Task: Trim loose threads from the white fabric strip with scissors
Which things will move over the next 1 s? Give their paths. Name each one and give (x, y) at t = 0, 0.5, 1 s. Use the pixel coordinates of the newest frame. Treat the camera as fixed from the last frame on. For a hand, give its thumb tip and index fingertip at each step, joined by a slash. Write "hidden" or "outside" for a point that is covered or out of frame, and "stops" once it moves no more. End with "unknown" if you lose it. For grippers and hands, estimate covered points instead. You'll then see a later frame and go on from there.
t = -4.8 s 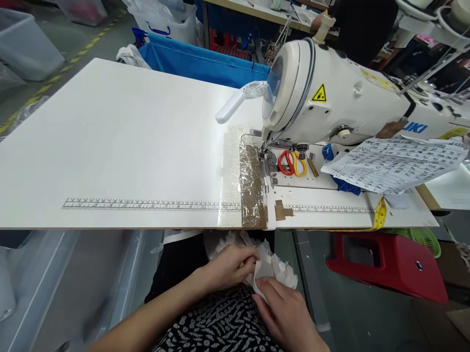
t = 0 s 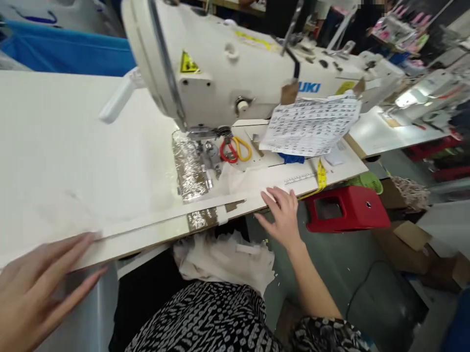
white fabric strip: (184, 207) (155, 254) (140, 257)
right hand: (198, 209)/(202, 192) (170, 242)/(173, 237) (168, 292)/(165, 290)

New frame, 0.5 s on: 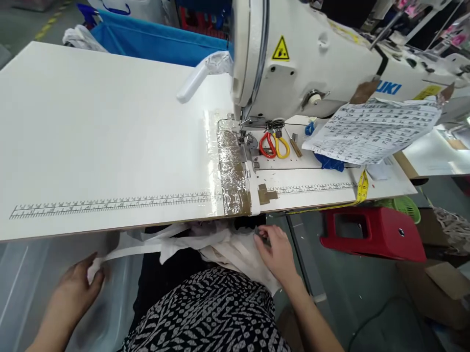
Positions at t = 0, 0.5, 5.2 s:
white fabric strip: (176, 242) (163, 242) hidden
white fabric strip: hidden (246, 271) (198, 217)
left hand: (34, 264)/(33, 260) (181, 265)/(184, 264) unknown
right hand: (196, 235)/(197, 231) (185, 282)/(182, 280) (233, 194)/(236, 179)

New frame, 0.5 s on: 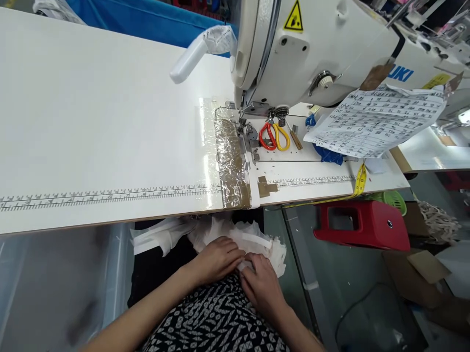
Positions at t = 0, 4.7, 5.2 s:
white fabric strip: (244, 262) (197, 210) (171, 228)
right hand: (184, 274)/(181, 272) (233, 187)/(236, 171) (221, 213)/(216, 208)

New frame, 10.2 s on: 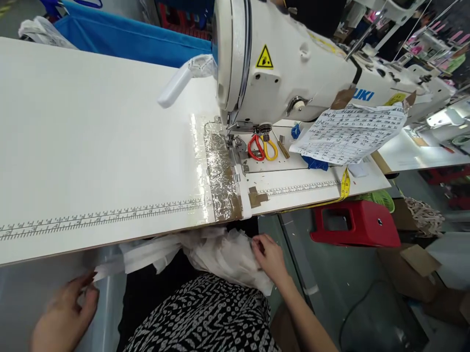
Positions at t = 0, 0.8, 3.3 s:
white fabric strip: (165, 250) (155, 245) (155, 245)
white fabric strip: hidden (240, 273) (188, 176)
left hand: (31, 279)/(40, 264) (162, 281)/(168, 276) outside
right hand: (193, 240)/(191, 241) (194, 267)/(192, 258) (241, 204)/(237, 192)

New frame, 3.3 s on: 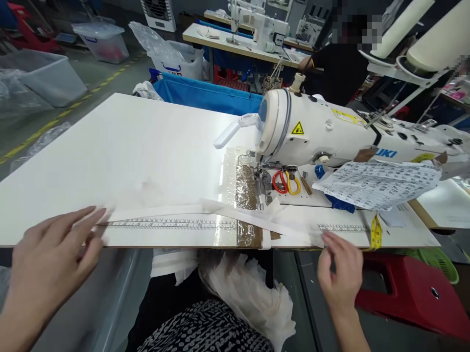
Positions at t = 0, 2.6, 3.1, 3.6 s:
white fabric strip: (213, 208) (218, 252) (201, 248) (177, 272)
right hand: (264, 246)/(259, 232) (223, 232)/(230, 214) (235, 230)/(240, 213) (201, 259)/(198, 258)

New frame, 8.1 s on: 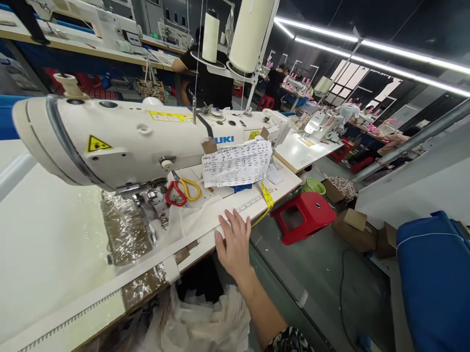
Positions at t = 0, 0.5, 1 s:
white fabric strip: (128, 277) outside (82, 347)
right hand: (158, 231)/(157, 215) (135, 293)/(124, 290) (126, 300)/(131, 305)

